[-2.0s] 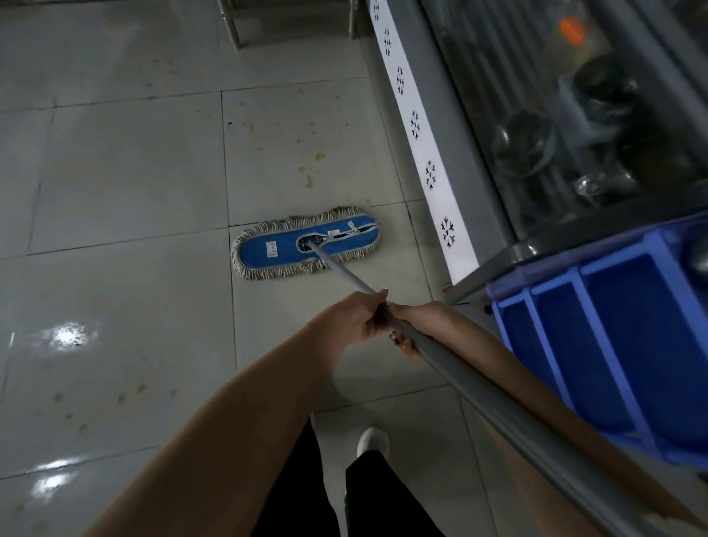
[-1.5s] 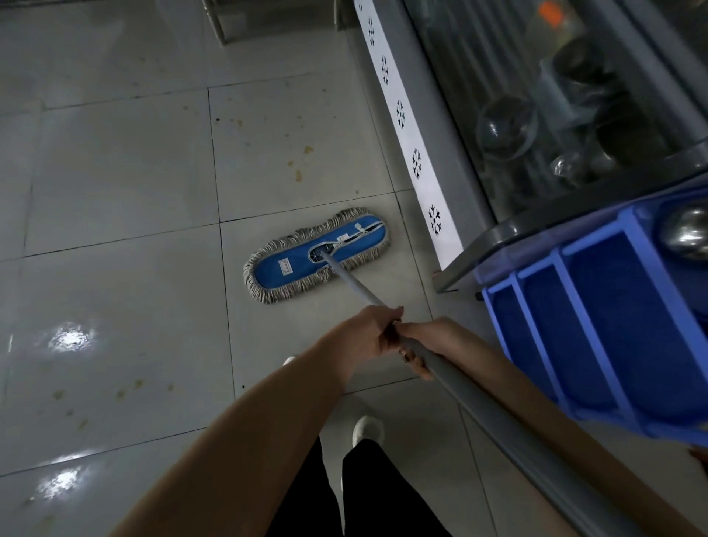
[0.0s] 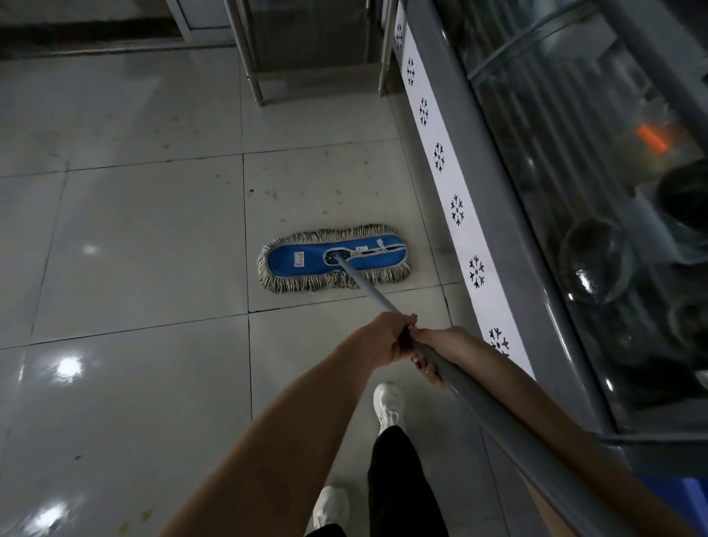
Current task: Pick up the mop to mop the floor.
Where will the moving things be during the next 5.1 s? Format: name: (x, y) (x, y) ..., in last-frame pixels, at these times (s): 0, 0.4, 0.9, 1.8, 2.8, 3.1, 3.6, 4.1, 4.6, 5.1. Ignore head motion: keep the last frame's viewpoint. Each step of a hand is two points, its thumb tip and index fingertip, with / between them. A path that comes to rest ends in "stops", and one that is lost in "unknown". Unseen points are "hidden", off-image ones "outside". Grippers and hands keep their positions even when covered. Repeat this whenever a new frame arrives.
blue flat mop with gray handle: (337, 258) (353, 184) (345, 119) (290, 4) (331, 33) (338, 45) (307, 41) (234, 16) (169, 2) outside
left hand: (417, 321)/(413, 329) (426, 235)/(426, 239) (412, 166)/(412, 170) (346, 46)/(345, 47) (395, 77)/(393, 78) (403, 84)/(404, 86) (369, 65)/(375, 67) (298, 42)/(301, 43) (236, 24)/(240, 31) (223, 14)/(226, 21)
right hand: (408, 331)/(414, 355) (421, 237)/(430, 256) (407, 162)/(417, 173) (338, 33)/(342, 35) (387, 69)/(398, 71) (396, 74)/(410, 78) (362, 63)/(382, 68) (287, 34)/(302, 40) (219, 14)/(233, 18) (205, 0)/(219, 5)

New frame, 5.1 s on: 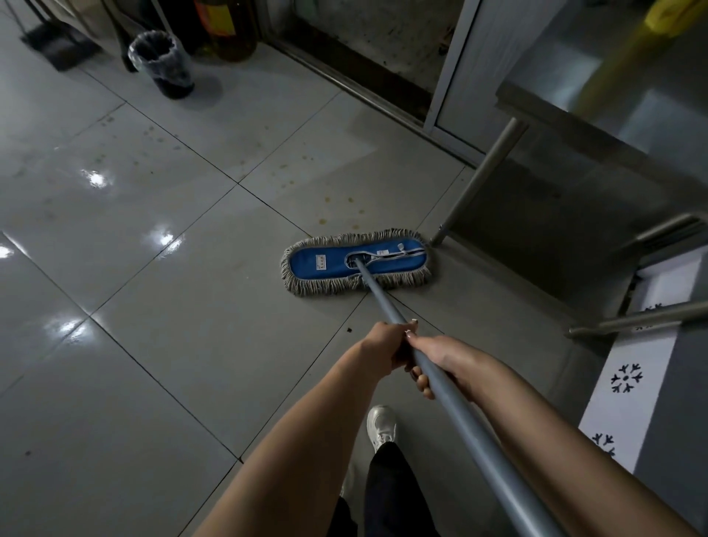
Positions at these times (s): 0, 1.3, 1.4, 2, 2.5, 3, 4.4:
blue flat mop with gray handle: (358, 261) (308, 107) (302, 98) (304, 90) (360, 116) (396, 138) (273, 0)
left hand: (419, 325)/(415, 338) (369, 145)/(370, 154) (362, 134)/(362, 142) (365, 137)/(366, 145) (422, 170)/(425, 177) (459, 178)/(463, 192) (334, 29)/(337, 35)
right hand: (401, 332)/(408, 369) (354, 141)/(366, 156) (347, 129)/(358, 142) (351, 130)/(358, 142) (415, 167)/(427, 180) (459, 177)/(472, 196) (326, 23)/(336, 32)

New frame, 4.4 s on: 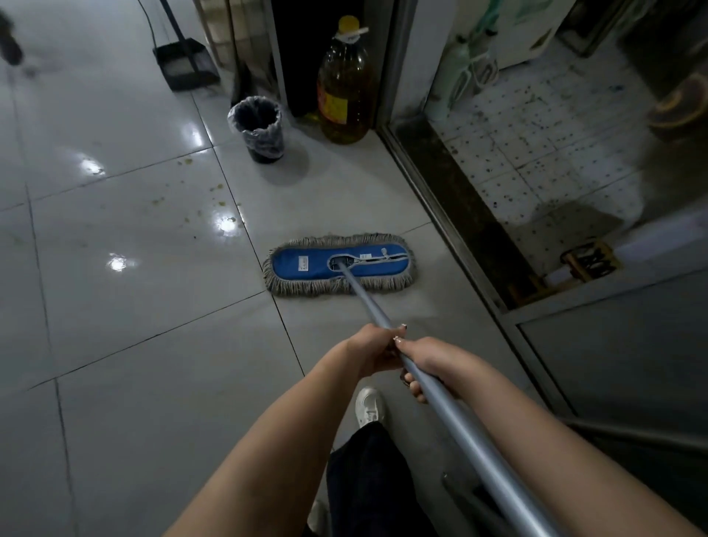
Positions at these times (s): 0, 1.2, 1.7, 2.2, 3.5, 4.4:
blue flat mop with gray handle: (341, 265) (347, 110) (339, 105) (360, 98) (350, 124) (321, 155)
left hand: (408, 329)/(406, 341) (412, 124)/(413, 127) (402, 110)/(406, 122) (404, 96)/(404, 110) (375, 102)/(385, 103) (346, 125)/(357, 122)
right hand: (394, 337)/(399, 368) (420, 90)/(445, 77) (411, 101)/(416, 91) (427, 64)/(433, 46) (412, 79)/(423, 64) (371, 106)/(390, 90)

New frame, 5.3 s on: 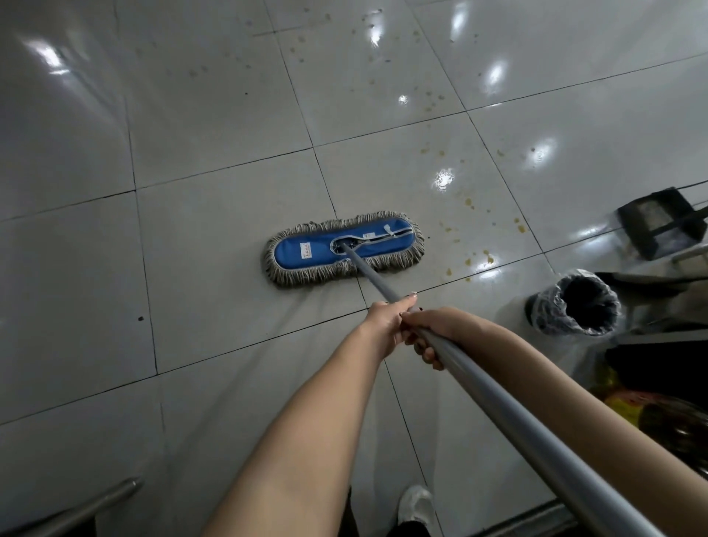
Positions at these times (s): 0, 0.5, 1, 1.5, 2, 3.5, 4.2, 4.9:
blue flat mop with gray handle: (345, 246) (338, 244) (361, 383) (375, 456) (331, 381) (185, 64) outside outside
left hand: (416, 298)/(412, 309) (408, 299)/(397, 312) (455, 430)/(448, 447) (461, 488)/(462, 511) (427, 419)/(422, 434) (258, 115)/(258, 122) (187, 28)/(189, 33) outside
right hand: (398, 315)/(413, 338) (386, 321)/(397, 344) (444, 493)/(462, 521) outside (431, 469)/(450, 529) (241, 110)/(239, 113) (166, 19)/(163, 29) outside

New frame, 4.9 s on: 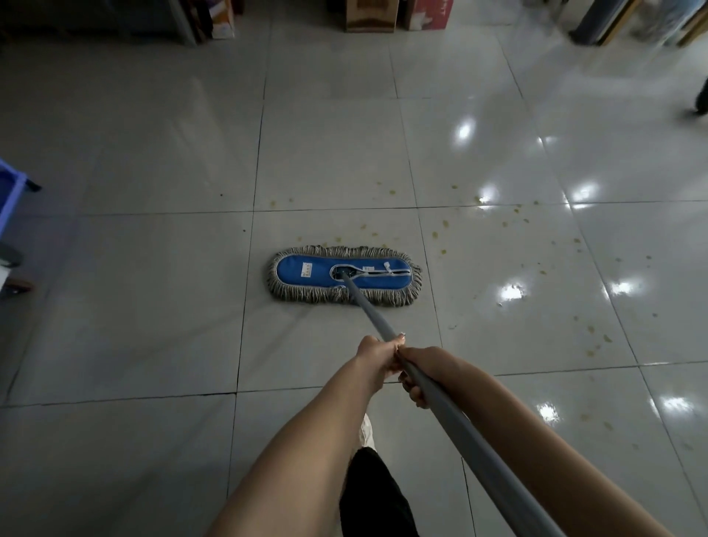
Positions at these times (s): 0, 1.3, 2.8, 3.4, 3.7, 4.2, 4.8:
blue flat mop with gray handle: (345, 275) (278, 90) (324, 192) (308, 127) (296, 88) (304, 53) (328, 9)
left hand: (405, 335)/(397, 343) (317, 140)/(315, 144) (379, 257)/(376, 261) (352, 192)/(347, 193) (324, 154)/(318, 152) (330, 112)/(324, 108) (366, 47)/(362, 49)
right hand: (397, 347)/(401, 376) (305, 132)/(300, 139) (365, 256)/(365, 274) (337, 178)/(329, 188) (308, 136)/(295, 140) (318, 92)/(305, 95) (349, 30)/(346, 29)

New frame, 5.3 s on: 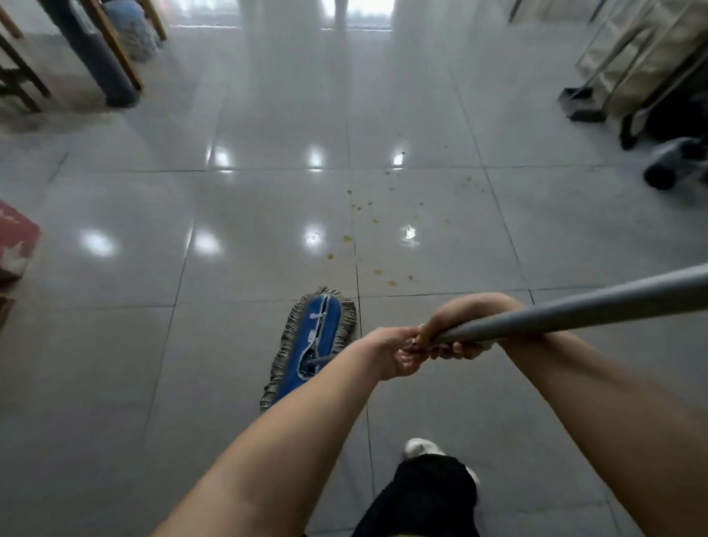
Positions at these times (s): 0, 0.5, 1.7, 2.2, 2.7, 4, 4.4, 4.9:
blue flat mop with gray handle: (310, 360) (249, 417) outside outside outside (287, 230) (323, 164) (327, 103)
left hand: (429, 333)/(427, 346) (367, 475)/(351, 492) outside outside outside (300, 312)/(285, 316) (333, 234)/(321, 233) (328, 161)/(317, 162)
right hand: (415, 348)/(434, 355) (345, 491)/(351, 518) outside outside outside (278, 308)/(256, 329) (317, 226)/(300, 236) (313, 148)/(296, 154)

